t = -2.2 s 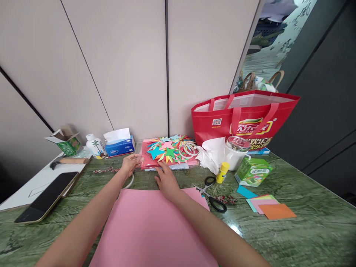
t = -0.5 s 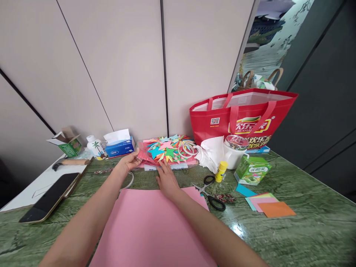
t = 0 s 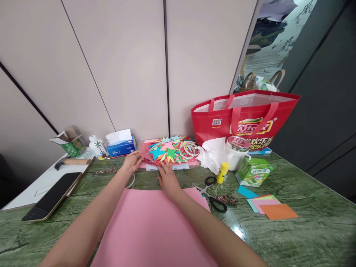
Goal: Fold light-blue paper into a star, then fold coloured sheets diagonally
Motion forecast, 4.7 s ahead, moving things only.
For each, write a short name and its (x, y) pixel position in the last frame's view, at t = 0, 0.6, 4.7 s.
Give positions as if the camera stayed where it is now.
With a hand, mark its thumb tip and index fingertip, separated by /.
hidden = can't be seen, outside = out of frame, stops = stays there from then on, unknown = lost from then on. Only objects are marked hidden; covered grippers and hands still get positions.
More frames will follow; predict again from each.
red paper sheet: (146, 153) (145, 157) (133, 141)
left hand: (141, 148)/(141, 148) (139, 151)/(138, 150) (116, 138)/(116, 133)

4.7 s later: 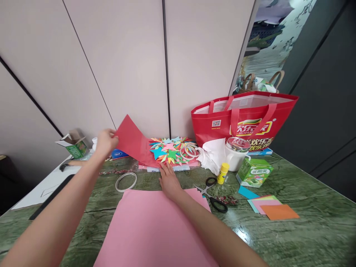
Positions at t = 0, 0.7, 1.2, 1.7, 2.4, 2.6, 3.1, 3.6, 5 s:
red paper sheet: (135, 142) (150, 190) (160, 231) (160, 233) (154, 239) (154, 237) (153, 238) (152, 246) (148, 256)
stack of pink, green and blue sheets: (156, 230) (156, 230) (156, 230) (156, 230) (156, 230) (156, 230) (156, 230) outside outside
left hand: (119, 140)/(118, 135) (93, 218)/(93, 205) unknown

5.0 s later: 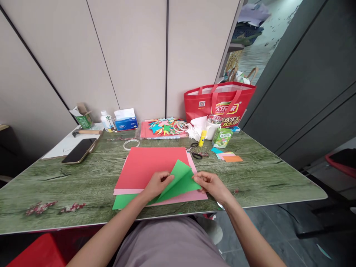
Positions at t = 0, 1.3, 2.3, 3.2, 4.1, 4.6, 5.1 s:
left hand: (174, 176)/(167, 185) (176, 181)/(168, 185) (177, 184)/(183, 180) (173, 178)/(180, 175) (173, 179)/(180, 180) (174, 177)/(179, 171) (184, 199)/(180, 171)
right hand: (194, 179)/(194, 180) (202, 180)/(199, 172) (197, 182)/(199, 176) (196, 178)/(196, 176) (204, 193)/(201, 192) (200, 172)/(201, 180) (198, 180)/(192, 172)

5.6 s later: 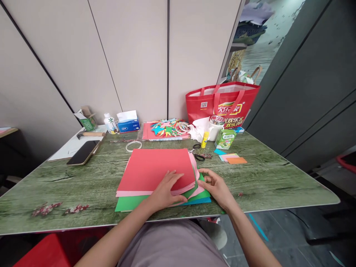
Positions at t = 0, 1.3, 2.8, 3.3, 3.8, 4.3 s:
left hand: (187, 202)/(183, 176) (179, 185)/(181, 169) (185, 196)/(189, 187) (183, 202)/(184, 172) (170, 196)/(176, 185) (171, 191)/(179, 190)
right hand: (198, 181)/(198, 174) (197, 204)/(194, 170) (198, 187)/(193, 168) (198, 186)/(204, 188) (203, 198)/(199, 188) (201, 199)/(198, 189)

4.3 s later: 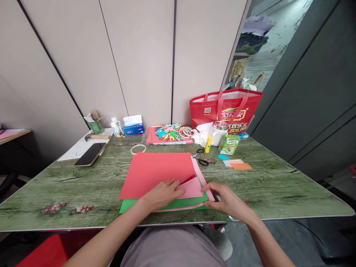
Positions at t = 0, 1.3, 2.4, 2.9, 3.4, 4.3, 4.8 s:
stack of pink, green and blue sheets: (175, 202) (180, 199) (182, 199) (179, 204) (178, 201) (185, 198) (186, 198)
left hand: (175, 194)/(183, 193) (186, 210)/(185, 196) (179, 197)/(180, 203) (182, 201)/(184, 199) (178, 197)/(178, 187) (184, 207)/(187, 198) (183, 202)/(186, 194)
right hand: (206, 203)/(203, 193) (202, 200)/(200, 190) (206, 196)/(203, 193) (201, 194)/(200, 188) (204, 193)/(205, 190) (204, 201)/(201, 196) (211, 194)/(215, 197)

